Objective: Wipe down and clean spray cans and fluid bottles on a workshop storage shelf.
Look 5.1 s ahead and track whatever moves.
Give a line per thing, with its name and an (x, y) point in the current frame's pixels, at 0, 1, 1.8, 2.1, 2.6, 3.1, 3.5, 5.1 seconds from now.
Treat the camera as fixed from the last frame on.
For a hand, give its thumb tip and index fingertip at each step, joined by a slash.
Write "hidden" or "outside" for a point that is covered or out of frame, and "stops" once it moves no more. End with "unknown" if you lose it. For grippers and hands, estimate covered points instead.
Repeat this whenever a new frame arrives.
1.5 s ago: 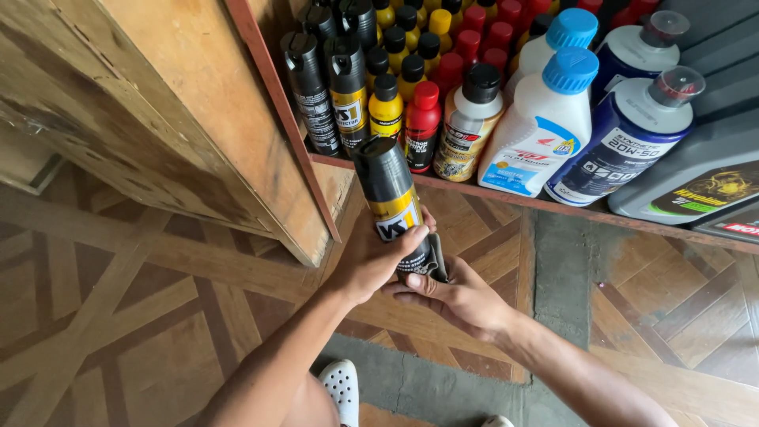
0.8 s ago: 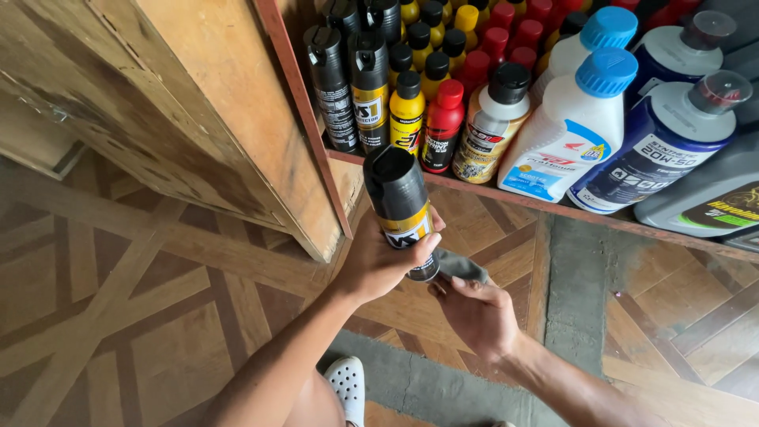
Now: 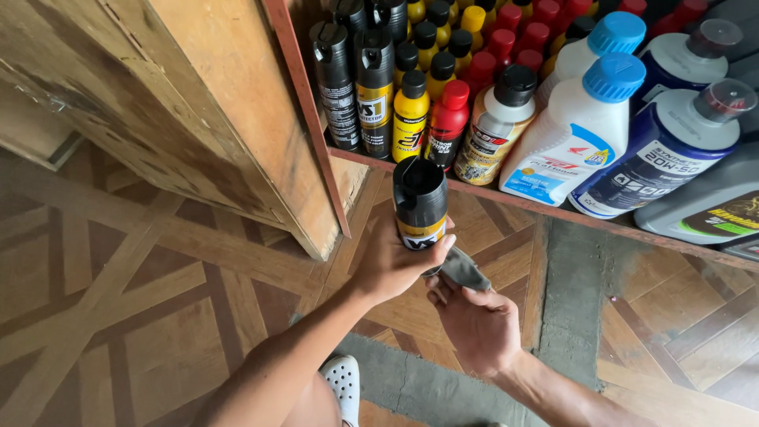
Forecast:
black and yellow VS1 spray can: (421, 213) (443, 234) (454, 281) (468, 273) (446, 243) (447, 231) (470, 254) outside
dark grey cleaning rag: (463, 270) (509, 228) (470, 230) (501, 226) (538, 209) (492, 186) (503, 189) hidden
left hand: (452, 244)/(447, 225) (468, 256)/(457, 226) (490, 281)/(487, 271) (496, 305)/(494, 263) (474, 278)/(469, 238) (480, 264)/(464, 219) (488, 304)/(488, 250) outside
right hand: (464, 291)/(444, 262) (502, 254)/(493, 238) (461, 279)/(465, 216) (511, 251)/(508, 207) (575, 207)/(551, 228) (487, 232)/(477, 184) (466, 255)/(493, 182) outside

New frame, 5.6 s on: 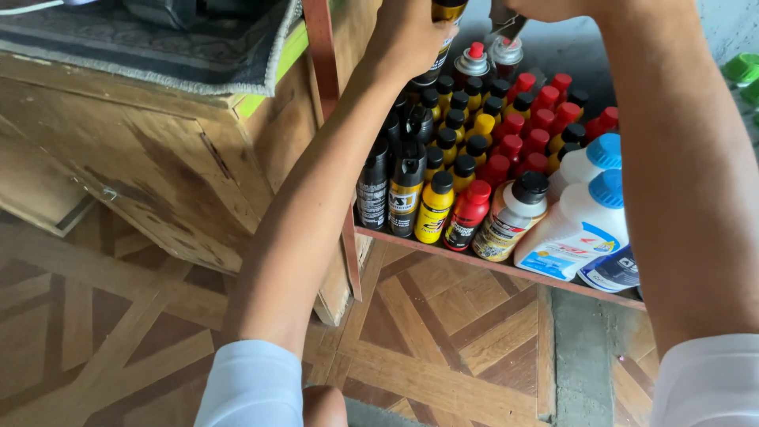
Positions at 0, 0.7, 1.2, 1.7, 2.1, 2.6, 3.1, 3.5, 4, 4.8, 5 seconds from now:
black and yellow VS1 spray can: (441, 24) (419, 51) (410, 79) hidden hidden hidden hidden (423, 125) hidden hidden hidden
black and yellow VS1 spray can: hidden hidden hidden hidden hidden (432, 44) (540, 62) (523, 305) (477, 356) (483, 378) (492, 381)
dark grey cleaning rag: hidden (472, 50) (456, 86) hidden hidden hidden hidden (755, 378) (510, 368) (500, 378) (512, 363)
left hand: (450, 29)/(438, 2) (419, 68)/(406, 17) (395, 13)/(399, 30) (396, 13)/(417, 71) (392, 26)/(396, 63) (405, 28)/(406, 80) (557, 95)/(546, 45) (551, 336)/(547, 271) (480, 340)/(476, 319) (473, 358)/(490, 338) (481, 365)/(490, 332)

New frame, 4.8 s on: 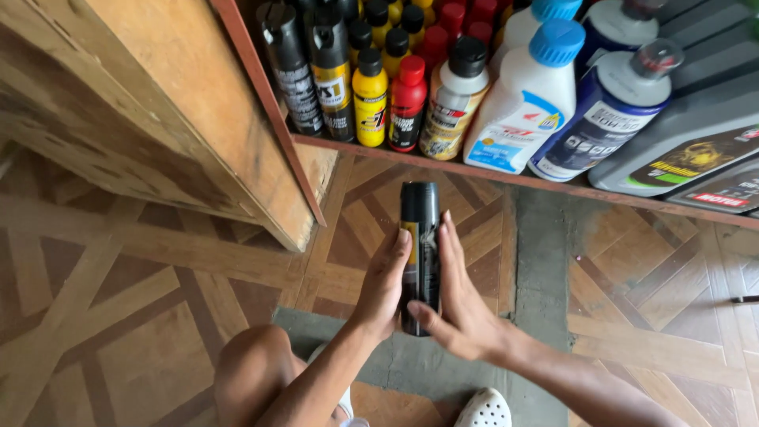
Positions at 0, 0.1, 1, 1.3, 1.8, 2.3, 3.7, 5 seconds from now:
black and yellow VS1 spray can: (419, 257) (428, 261) (414, 248) (388, 230) (407, 235) (399, 233) (423, 245) (443, 247)
dark grey cleaning rag: (434, 255) (447, 240) hidden hidden hidden hidden hidden (471, 182)
left hand: (407, 238)/(429, 223) (415, 244)/(430, 219) (398, 230)/(424, 230) (362, 214)/(398, 213) (392, 229)/(410, 217) (396, 233)/(408, 227) (400, 240)/(424, 237) (457, 284)/(442, 248)
right hand: (418, 306)/(441, 228) (425, 279)/(454, 199) (411, 301)/(430, 219) (418, 362)/(395, 305) (414, 357)/(394, 292) (425, 369)/(395, 308) (432, 334)/(422, 254) (460, 257)/(473, 179)

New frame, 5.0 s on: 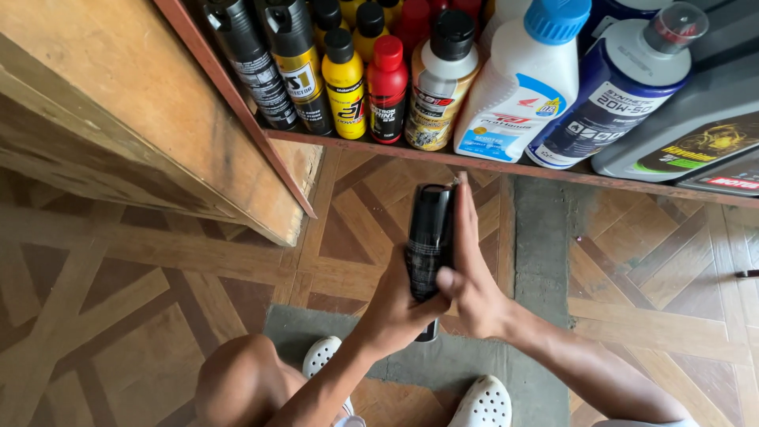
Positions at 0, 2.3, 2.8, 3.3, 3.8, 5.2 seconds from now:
black and yellow VS1 spray can: (429, 259) (414, 232) (384, 229) (398, 255) (373, 242) (401, 269)
dark grey cleaning rag: (454, 190) hidden hidden hidden (370, 327) (383, 207)
left hand: (448, 296)/(431, 256) (424, 276)/(435, 247) (344, 234)/(397, 210) (360, 247)/(410, 228) (382, 243)/(373, 219) (430, 277)/(400, 231)
right hand: (443, 276)/(457, 184) (369, 280)/(380, 270) (384, 323)/(370, 236) (406, 302)/(404, 226) (394, 316)/(382, 284) (426, 266)/(399, 201)

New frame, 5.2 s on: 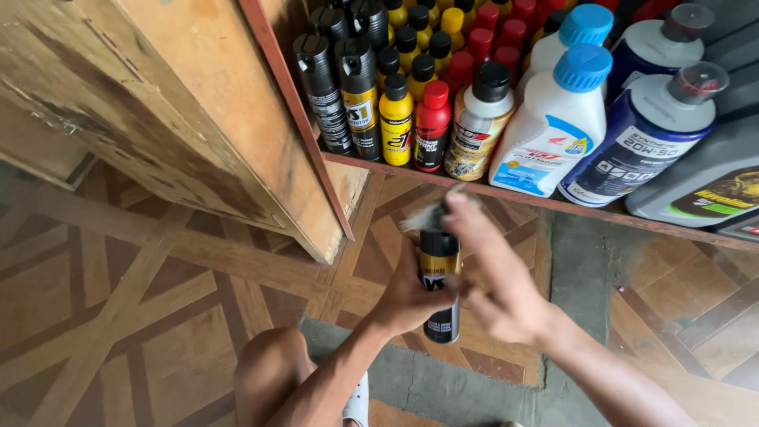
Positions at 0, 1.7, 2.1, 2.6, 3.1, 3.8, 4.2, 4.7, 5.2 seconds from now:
black and yellow VS1 spray can: (440, 279) (415, 225) (484, 195) outside outside outside outside outside outside
dark grey cleaning rag: (432, 216) (480, 283) (594, 206) hidden hidden hidden hidden hidden outside
left hand: (467, 289)/(442, 245) (435, 264)/(414, 209) (467, 238)/(467, 159) unknown
right hand: (465, 274)/(447, 210) (495, 276)/(474, 252) (510, 243)/(504, 128) unknown

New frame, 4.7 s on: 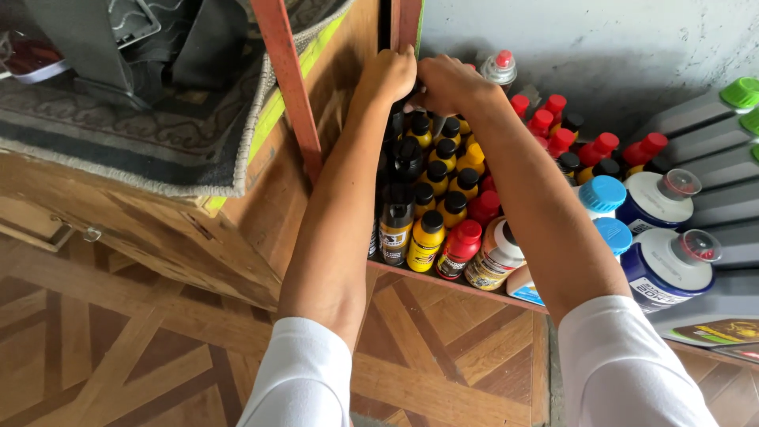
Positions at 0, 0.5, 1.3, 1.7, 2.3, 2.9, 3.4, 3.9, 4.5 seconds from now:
black and yellow VS1 spray can: (396, 228) (396, 228) (396, 228) (396, 228) (396, 212) (439, 304) (470, 333) (440, 324) (449, 323)
dark grey cleaning rag: hidden (436, 87) (648, 394) (652, 396) (680, 421) (573, 384) (497, 421) (483, 303) (453, 320)
left hand: (407, 51)/(401, 74) (405, 60)/(395, 81) (410, 233)/(413, 181) (394, 220)/(404, 187) (402, 224)/(413, 170) (483, 361)/(479, 270) (513, 348)/(485, 286) (442, 320)/(451, 300) (448, 338)/(453, 303)
right hand: (419, 108)/(423, 96) (433, 98)/(427, 69) (609, 404)/(590, 355) (619, 393)/(603, 357) (651, 414)/(634, 375) (598, 365)/(574, 329) (523, 369)/(483, 346) (484, 332)/(497, 295) (453, 405)/(460, 336)

